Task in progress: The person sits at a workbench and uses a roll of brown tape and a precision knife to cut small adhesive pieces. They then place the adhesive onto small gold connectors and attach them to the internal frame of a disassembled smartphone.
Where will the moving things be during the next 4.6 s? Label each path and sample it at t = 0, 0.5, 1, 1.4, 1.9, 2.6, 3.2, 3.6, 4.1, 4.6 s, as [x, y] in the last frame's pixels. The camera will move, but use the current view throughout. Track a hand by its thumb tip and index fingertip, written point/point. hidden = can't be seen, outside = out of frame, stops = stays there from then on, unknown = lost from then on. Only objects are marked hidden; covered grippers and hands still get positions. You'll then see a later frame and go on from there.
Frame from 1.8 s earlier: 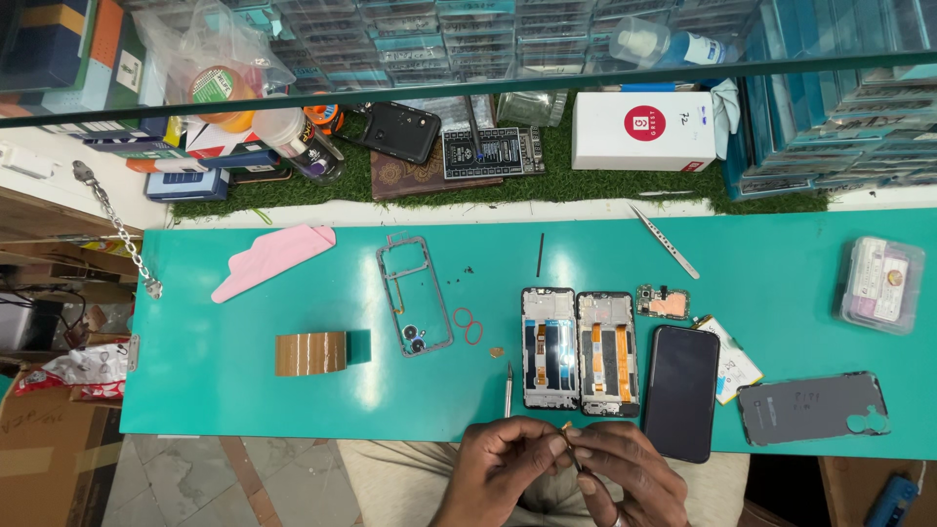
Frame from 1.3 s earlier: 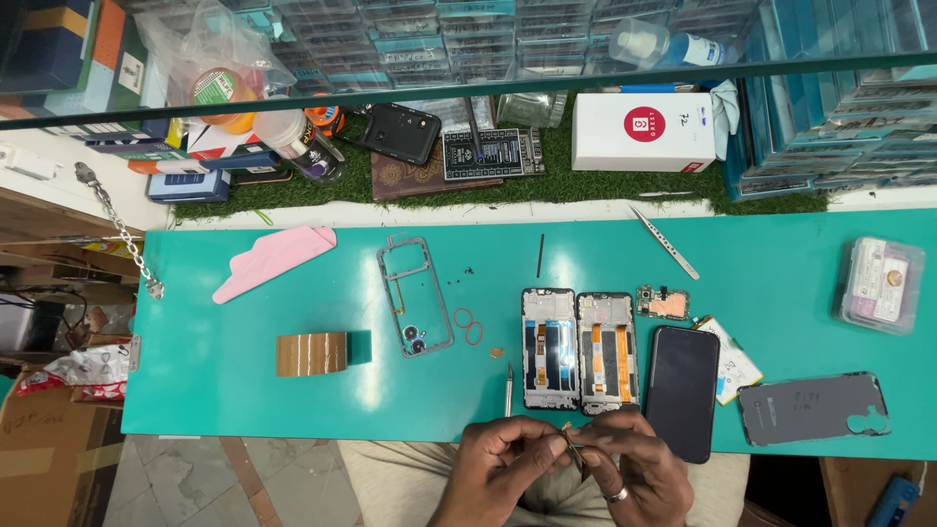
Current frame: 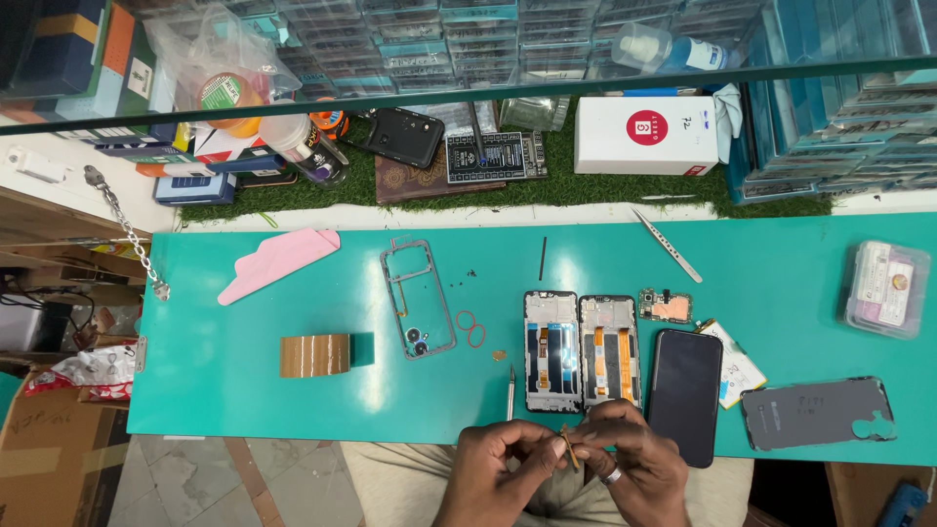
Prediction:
small gold flex connector: [570, 448] [576, 453] [574, 433] [571, 428] [564, 435] [566, 428] [573, 431] [567, 422] [582, 428] [580, 427]
left hand: [560, 448]/[560, 450] [570, 450]/[568, 451] [566, 433]/[565, 435] [555, 434]/[556, 426] [554, 432]/[555, 408] [555, 429]/[555, 424] [569, 442]/[569, 429] [558, 423]/[559, 425] [571, 428]/[575, 430] [574, 428]/[576, 433]
right hand: [581, 452]/[586, 437] [583, 462]/[583, 445] [576, 463]/[575, 433] [582, 446]/[572, 434] [578, 450]/[569, 439] [584, 438]/[588, 421] [584, 439]/[591, 425] [584, 439]/[593, 428] [595, 435]/[597, 420] [595, 435]/[596, 418]

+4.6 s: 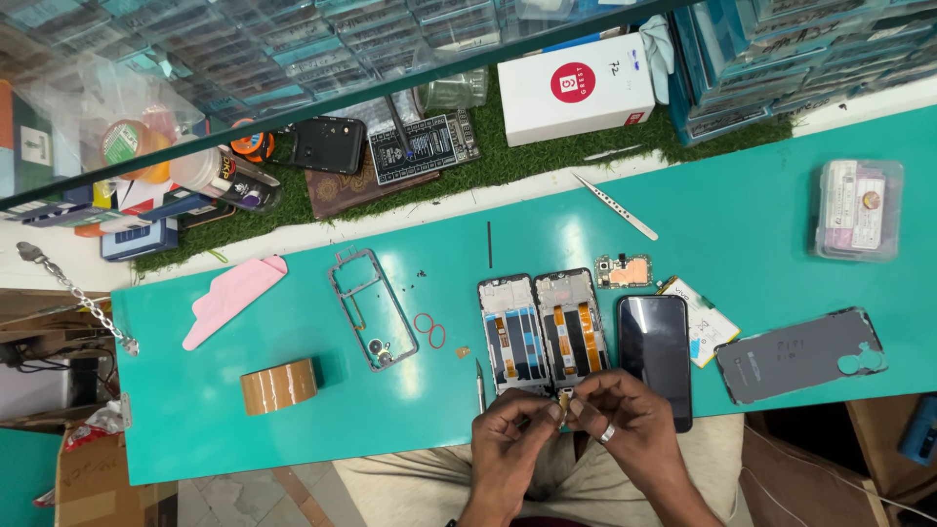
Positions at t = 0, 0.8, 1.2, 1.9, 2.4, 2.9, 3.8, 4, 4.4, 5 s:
small gold flex connector: [564, 405] [562, 405] [561, 404] [561, 407] [561, 406] [559, 408] [556, 409] [555, 408] [547, 412] [537, 411]
left hand: [554, 409]/[558, 413] [553, 411]/[556, 414] [553, 411]/[554, 412] [553, 417]/[555, 416] [555, 425]/[558, 412] [554, 427]/[558, 417] [552, 434]/[545, 409] [549, 433]/[541, 401] [530, 422]/[506, 385] [528, 418]/[496, 375]
right hand: [581, 410]/[581, 392] [577, 404]/[575, 387] [574, 403]/[573, 387] [570, 407]/[567, 385] [568, 410]/[568, 387] [568, 406]/[567, 387] [572, 401]/[573, 389] [576, 398]/[579, 390] [573, 407]/[573, 403] [556, 417]/[555, 405]

